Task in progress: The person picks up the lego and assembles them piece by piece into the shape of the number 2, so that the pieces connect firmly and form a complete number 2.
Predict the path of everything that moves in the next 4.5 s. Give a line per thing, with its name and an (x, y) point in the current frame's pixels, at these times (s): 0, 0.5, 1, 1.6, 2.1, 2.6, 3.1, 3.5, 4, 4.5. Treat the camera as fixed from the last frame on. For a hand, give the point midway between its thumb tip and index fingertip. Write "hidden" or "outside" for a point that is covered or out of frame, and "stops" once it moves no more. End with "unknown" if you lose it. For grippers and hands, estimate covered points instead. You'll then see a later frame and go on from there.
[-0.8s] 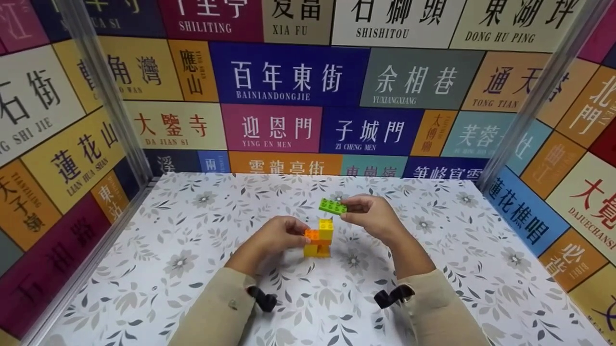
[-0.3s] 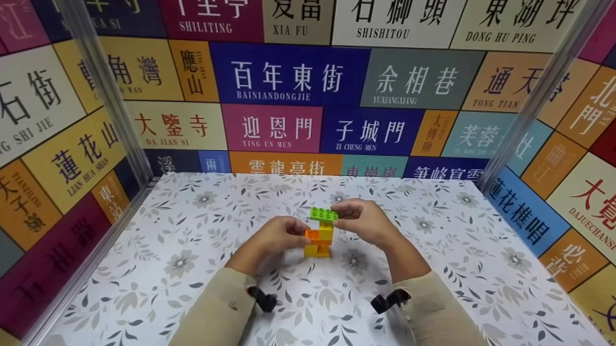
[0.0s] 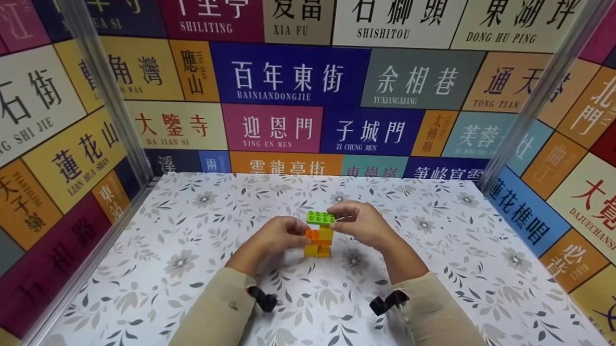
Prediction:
right hand: (335, 214) (334, 217) (334, 217) (333, 215) (332, 217) (332, 218) (333, 217) (333, 221) (336, 232) (336, 230)

